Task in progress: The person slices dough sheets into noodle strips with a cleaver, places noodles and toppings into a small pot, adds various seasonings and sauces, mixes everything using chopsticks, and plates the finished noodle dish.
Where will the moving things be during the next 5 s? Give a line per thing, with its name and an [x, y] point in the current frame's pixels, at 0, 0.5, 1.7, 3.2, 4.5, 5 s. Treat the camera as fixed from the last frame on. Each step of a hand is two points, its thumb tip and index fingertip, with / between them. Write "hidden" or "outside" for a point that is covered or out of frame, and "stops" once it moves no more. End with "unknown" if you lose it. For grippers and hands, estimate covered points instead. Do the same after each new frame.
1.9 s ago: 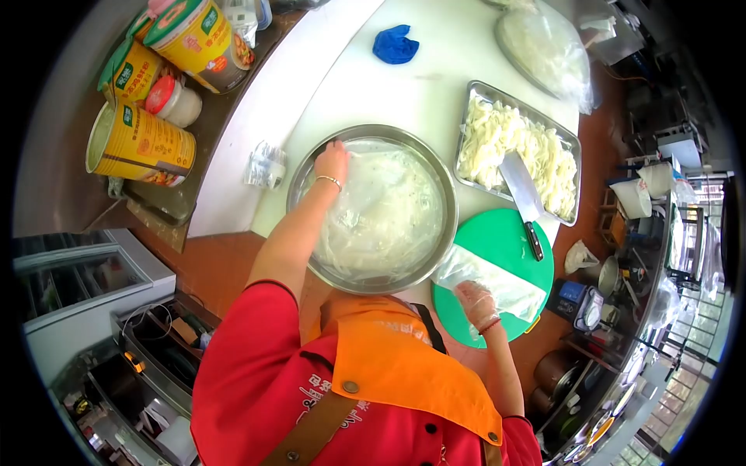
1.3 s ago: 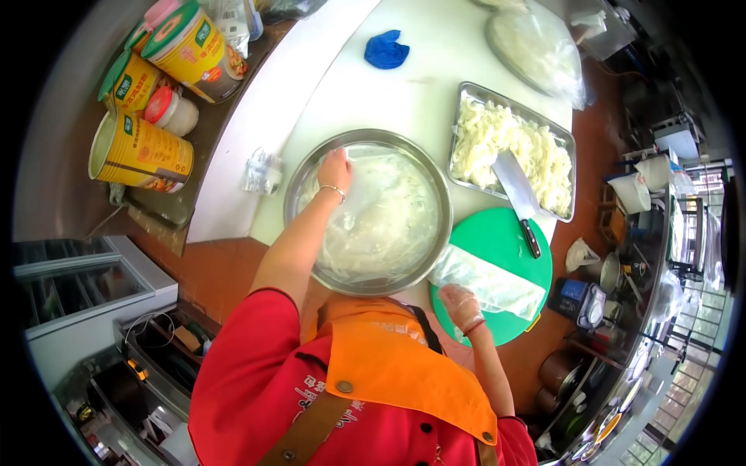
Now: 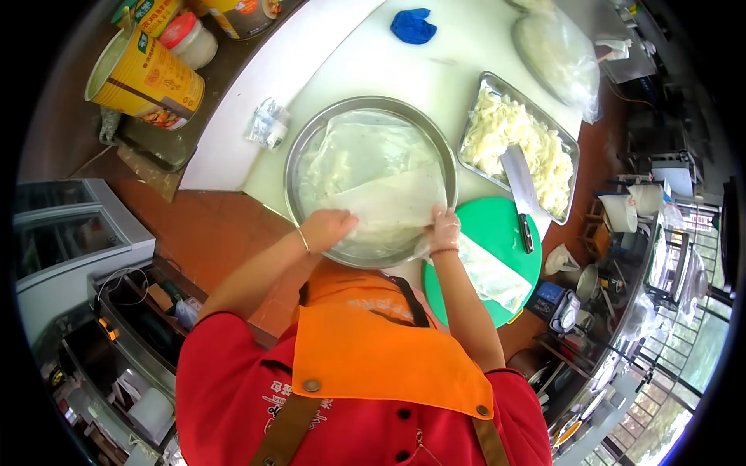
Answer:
translucent dough sheet: [390, 207] [380, 214] [529, 298] [517, 371] stops
black-handled cleaver: [520, 189] [520, 189] [520, 189] [527, 226] hidden [526, 322]
left hand: [347, 228]/[345, 225] [335, 207]/[331, 200] [479, 278]/[478, 269] [519, 237]/[545, 229] unknown
right hand: [423, 218]/[427, 209] [428, 181]/[426, 172] [567, 312]/[562, 302] [514, 278]/[519, 279] unknown

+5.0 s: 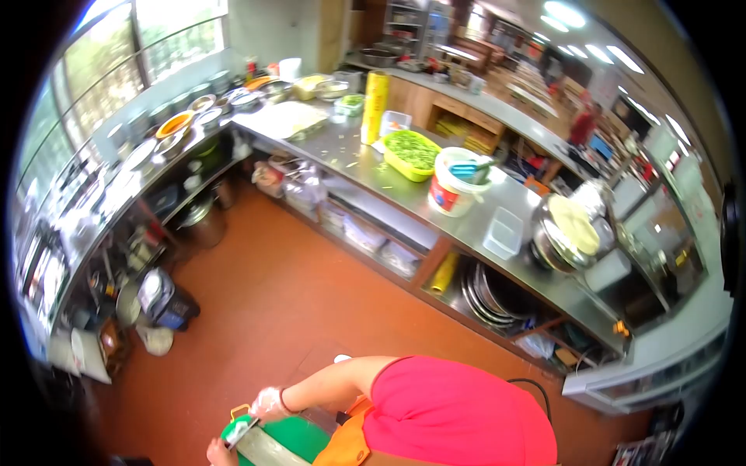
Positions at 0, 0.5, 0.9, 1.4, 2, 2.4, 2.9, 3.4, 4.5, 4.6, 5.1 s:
black-handled cleaver: [239, 433] [256, 451] [267, 451] hidden hidden hidden hidden hidden hidden hidden hidden
left hand: [229, 447]/[224, 447] outside/[241, 460] [264, 447]/[245, 442] unknown
right hand: [265, 424]/[263, 413] [280, 433]/[278, 430] [305, 390]/[301, 387] unknown

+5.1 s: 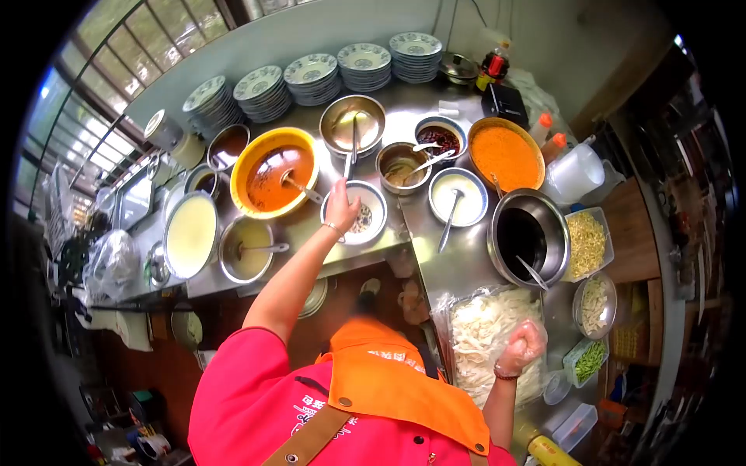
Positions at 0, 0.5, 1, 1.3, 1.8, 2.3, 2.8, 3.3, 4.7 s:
small steel pot with handle: [352, 125] [353, 125] [385, 123] [462, 184] [526, 257] [562, 269] [573, 295] [568, 312] [564, 328]
pair of dark chopsticks: [354, 137] [356, 138] [382, 138] [451, 203] [513, 268] [547, 276] [555, 301] [548, 319] [548, 330]
handful of bean sprouts: hidden hidden hidden hidden hidden [600, 252] [559, 298] [553, 315] [551, 330]
left hand: [356, 199]/[342, 180] [360, 167]/[356, 169] [371, 177]/[367, 177] [421, 243]/[419, 242] [465, 299]/[466, 293] [507, 295]/[501, 292] [521, 315]/[516, 310] [514, 331]/[508, 324] [513, 339]/[508, 332]
right hand: [517, 335]/[516, 342] [521, 328]/[512, 339] [580, 295]/[584, 293] [579, 259]/[586, 248] [576, 251]/[577, 242] [599, 244]/[601, 241] [594, 306]/[602, 298] [593, 303]/[593, 302] [594, 309]/[595, 305]

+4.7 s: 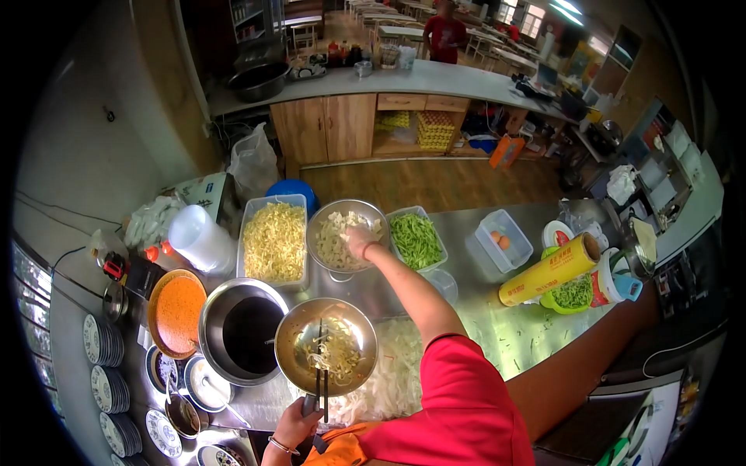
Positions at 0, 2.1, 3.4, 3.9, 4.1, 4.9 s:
small steel pot with handle: [326, 346] [364, 396] [458, 455] [601, 430] [612, 446] hidden
pair of dark chopsticks: [322, 370] [356, 426] outside [586, 435] [602, 447] hidden
handful of bean sprouts: [332, 349] [375, 396] [464, 454] [598, 434] [609, 450] hidden
handful of beige gluten pieces: [349, 236] [380, 401] hidden [600, 433] [611, 449] hidden
left hand: [324, 411]/[315, 413] [352, 458]/[353, 455] outside [580, 441]/[580, 439] [593, 450]/[594, 449] unknown
right hand: [350, 239]/[347, 235] [434, 395]/[429, 387] [484, 453]/[483, 452] outside outside outside

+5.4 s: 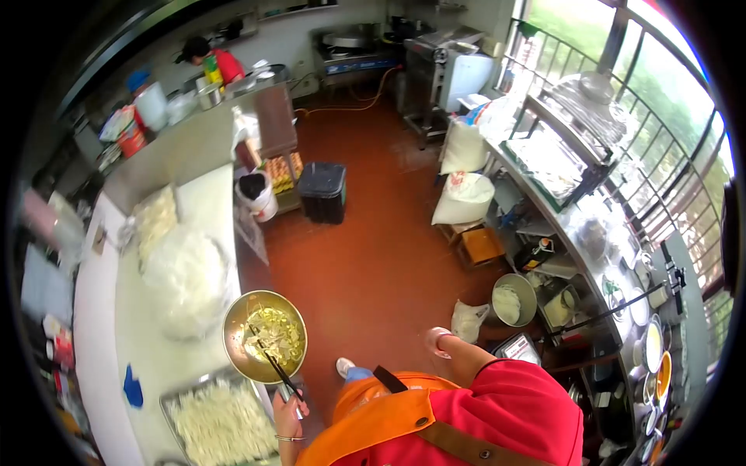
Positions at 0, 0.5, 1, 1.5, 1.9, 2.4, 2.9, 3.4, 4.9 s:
small steel pot with handle: [265, 337] [319, 192] [395, 143] [473, 140] [495, 140] [497, 149] [504, 149] [512, 160] [511, 142]
pair of dark chopsticks: [277, 367] [313, 222] [390, 162] [464, 145] [486, 141] [492, 151] [499, 151] [504, 161] [501, 145]
handful of bean sprouts: [276, 332] [328, 191] [402, 145] [477, 141] [499, 142] [501, 151] [507, 151] [514, 162] [518, 148]
handful of beige gluten pieces: [272, 341] [324, 195] [398, 147] [473, 142] [497, 144] [501, 153] [507, 153] [512, 165] hidden
bunch of thin white noodles: hidden hidden hidden hidden hidden hidden [552, 180] [540, 182] [510, 142]
left hand: [295, 393]/[294, 389] [314, 242]/[312, 241] [392, 174]/[391, 173] [458, 149]/[458, 150] [480, 142]/[481, 143] [491, 153]/[491, 153] [498, 153]/[498, 154] [500, 162]/[499, 163] [499, 146]/[498, 146]
right hand: [445, 349]/[440, 349] [479, 334]/[479, 339] [505, 182]/[502, 192] [530, 177]/[526, 177] [548, 171]/[549, 170] [542, 177]/[543, 175] [550, 174]/[552, 176] [537, 182]/[536, 181] [517, 163]/[516, 164]

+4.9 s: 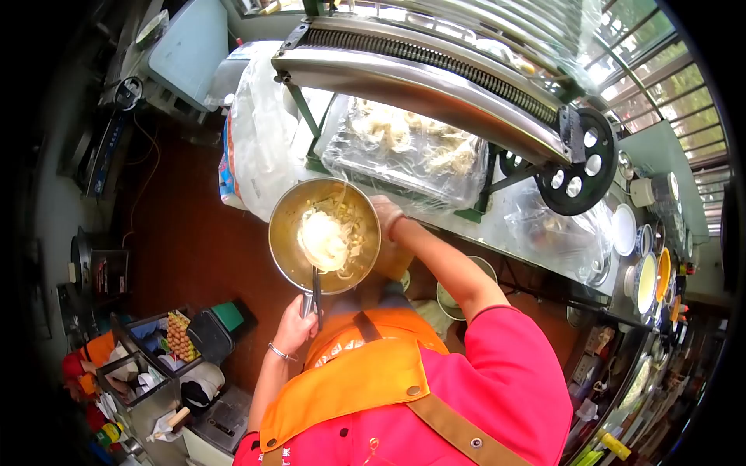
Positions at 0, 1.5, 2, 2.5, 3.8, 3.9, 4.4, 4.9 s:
small steel pot with handle: [325, 235] outside [548, 465] [582, 452] [611, 441] [612, 440] [621, 430] [623, 423]
pair of dark chopsticks: [316, 291] outside [540, 460] [586, 453] outside [606, 464] [619, 442] [616, 435]
handful of bean sprouts: [346, 231] outside outside [579, 456] [609, 445] [611, 443] [622, 431] [625, 424]
bunch of thin white noodles: [323, 239] outside [547, 465] [581, 451] [611, 438] [613, 437] [621, 426] [623, 421]
left hand: [315, 314]/[314, 310] outside/[472, 464] [537, 459]/[538, 456] [574, 447]/[574, 445] [607, 439]/[607, 436] [609, 436]/[609, 433] [615, 427]/[615, 424] [616, 422]/[616, 418]
right hand: [363, 218]/[361, 205] outside outside [585, 455]/[586, 453] outside outside/[608, 464] [621, 443]/[620, 440] [619, 437]/[618, 435]

